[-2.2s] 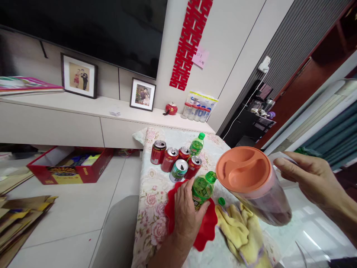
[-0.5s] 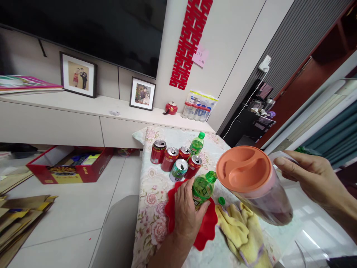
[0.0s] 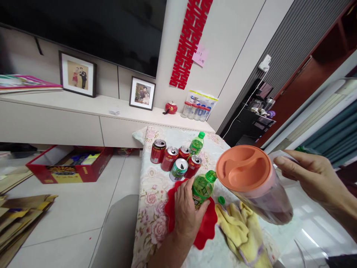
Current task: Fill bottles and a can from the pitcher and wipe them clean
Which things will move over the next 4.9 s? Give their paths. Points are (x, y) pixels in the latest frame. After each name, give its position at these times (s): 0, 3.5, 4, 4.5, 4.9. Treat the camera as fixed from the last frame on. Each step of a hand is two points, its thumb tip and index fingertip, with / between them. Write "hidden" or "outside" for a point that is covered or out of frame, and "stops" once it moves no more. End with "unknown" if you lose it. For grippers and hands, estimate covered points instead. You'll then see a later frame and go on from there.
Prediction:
right hand: (270, 160)/(270, 167) (274, 160)/(280, 170) (274, 158)/(280, 169) (275, 158)/(277, 165) (275, 158)/(274, 162)

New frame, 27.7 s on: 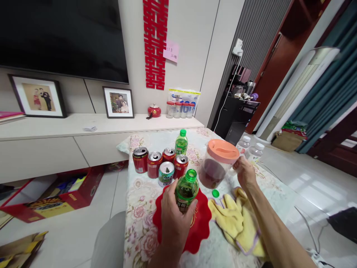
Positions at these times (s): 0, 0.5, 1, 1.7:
yellow cloth: (237, 223) (236, 219) (250, 231) (242, 246)
right hand: (238, 154)/(234, 158) (238, 229)/(236, 213) (255, 240)/(247, 227) (216, 195)/(219, 195)

